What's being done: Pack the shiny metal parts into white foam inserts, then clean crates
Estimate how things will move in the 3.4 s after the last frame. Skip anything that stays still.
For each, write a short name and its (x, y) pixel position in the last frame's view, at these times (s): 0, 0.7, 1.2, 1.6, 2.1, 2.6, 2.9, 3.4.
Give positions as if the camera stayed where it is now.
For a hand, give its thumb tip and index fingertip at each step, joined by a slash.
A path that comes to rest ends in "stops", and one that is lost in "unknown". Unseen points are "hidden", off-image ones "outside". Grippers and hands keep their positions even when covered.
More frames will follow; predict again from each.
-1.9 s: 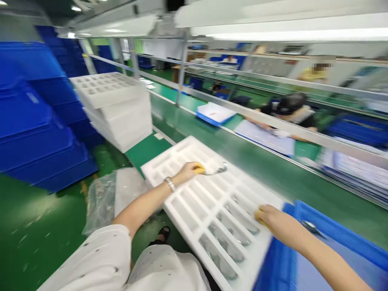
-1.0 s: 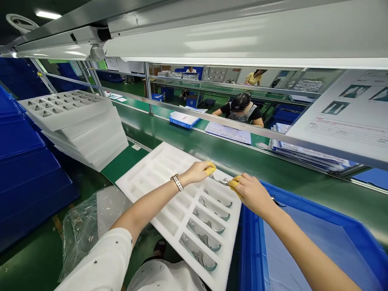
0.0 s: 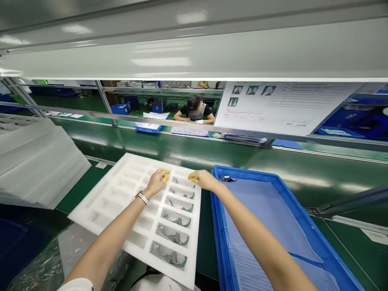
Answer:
shiny curved metal part: (227, 179) (224, 178) (218, 171) (186, 173) (183, 173) (191, 176) stops
left hand: (165, 176)/(170, 173) (171, 182)/(175, 178) (172, 183)/(175, 179) (170, 181)/(174, 177) (168, 181)/(173, 177) (166, 176)/(170, 173) (191, 171)/(189, 173) (190, 172)/(187, 174)
right hand: (195, 179)/(190, 178) (233, 180)/(229, 183) (225, 180)/(223, 176) (196, 175)/(196, 180) (193, 177)/(191, 181) (202, 168)/(195, 166) (241, 209)/(232, 205) outside/(275, 283)

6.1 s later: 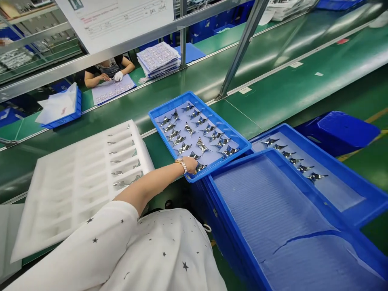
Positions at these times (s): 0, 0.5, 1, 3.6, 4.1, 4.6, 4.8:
empty blue plastic tray with liner: hidden (303, 250) (287, 240) stops
blue plastic tray of metal parts: (197, 133) (196, 132) (196, 133) (131, 148) stops
shiny curved metal part: hidden hidden hidden hidden (86, 200) (93, 202) (95, 202)
left hand: (193, 173)/(193, 168) (196, 166)/(192, 164) (196, 166)/(191, 164) (65, 214)/(69, 217) (75, 217)/(71, 228) (80, 221)/(83, 220) (80, 219)/(84, 217)

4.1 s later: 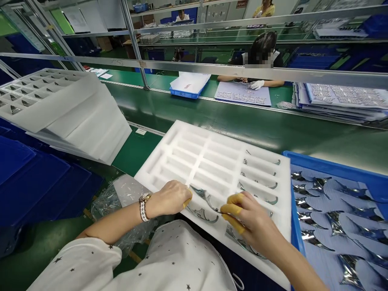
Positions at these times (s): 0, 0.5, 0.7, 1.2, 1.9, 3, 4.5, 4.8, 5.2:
shiny curved metal part: (352, 271) (352, 271) (352, 271) (352, 271) (352, 271) (352, 271) (351, 270) (373, 286) (352, 258)
shiny curved metal part: (314, 240) (314, 240) (314, 240) (314, 240) (314, 240) (314, 240) (329, 244) (330, 245) (300, 207)
left hand: (183, 196)/(180, 205) (187, 207)/(187, 206) (188, 205)/(188, 204) (188, 202)/(187, 201) (188, 199)/(189, 195) (191, 189)/(192, 190) (311, 239)/(303, 238) (308, 240)/(303, 237) unknown
right hand: (229, 210)/(224, 212) (229, 203)/(223, 213) (229, 205)/(222, 211) (227, 206)/(221, 213) (217, 219)/(217, 231) (254, 227)/(246, 229) (371, 263)/(360, 262) outside/(380, 276) unknown

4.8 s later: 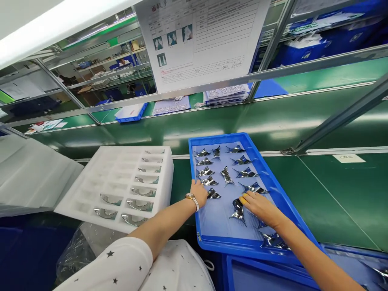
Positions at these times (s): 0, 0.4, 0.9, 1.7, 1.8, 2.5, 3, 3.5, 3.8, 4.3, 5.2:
shiny curved metal part: (238, 210) (199, 196) (137, 174) (111, 189) (110, 189) (116, 188) stops
shiny curved metal part: (213, 194) (172, 176) (111, 150) (99, 173) (98, 173) (107, 172) (110, 178) (123, 172) (118, 176) (116, 177) (120, 176)

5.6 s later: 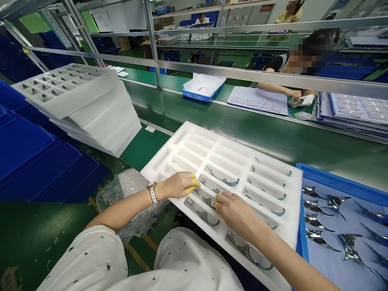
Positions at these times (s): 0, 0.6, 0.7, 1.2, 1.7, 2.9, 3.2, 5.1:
shiny curved metal part: (223, 177) (223, 177) (223, 177) (228, 179) (221, 177) (215, 176) (215, 176) (223, 178)
shiny curved metal part: (350, 247) (350, 247) (350, 247) (350, 247) (350, 247) (350, 247) (350, 247) outside
shiny curved metal part: (318, 238) (318, 238) (318, 238) (318, 238) (318, 238) (318, 238) (318, 238) (365, 261)
left hand: (194, 184)/(200, 187) (198, 185)/(194, 188) (202, 180)/(198, 182) (243, 173)/(244, 178) (209, 166)/(211, 169) (205, 166)/(207, 165) (207, 168)/(206, 165) (340, 243)/(330, 239)
right hand: (229, 207)/(225, 216) (259, 230)/(256, 232) (337, 264)/(319, 254) outside/(363, 282) (248, 190)/(241, 192) (234, 181)/(229, 187) (236, 181)/(231, 186) outside

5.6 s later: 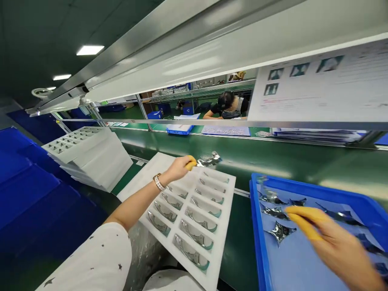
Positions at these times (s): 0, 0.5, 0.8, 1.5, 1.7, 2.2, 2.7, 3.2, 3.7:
shiny curved metal part: (267, 194) (181, 183) stops
shiny curved metal part: (209, 160) (161, 166) (166, 168) (167, 169) (167, 169) (169, 172) (188, 174) (186, 174) (185, 174)
left hand: (194, 163)/(195, 167) (155, 172)/(156, 175) (157, 174)/(159, 177) (158, 175)/(159, 177) (157, 175)/(158, 178) (158, 173)/(158, 178) (173, 162)/(173, 167) (173, 168)/(177, 167) (178, 169)/(178, 170)
right hand: (293, 219)/(286, 211) (190, 183)/(193, 188) (190, 184)/(193, 189) (194, 182)/(194, 189) (194, 183)/(194, 189) (191, 168)/(190, 168) (196, 174)/(195, 177) stops

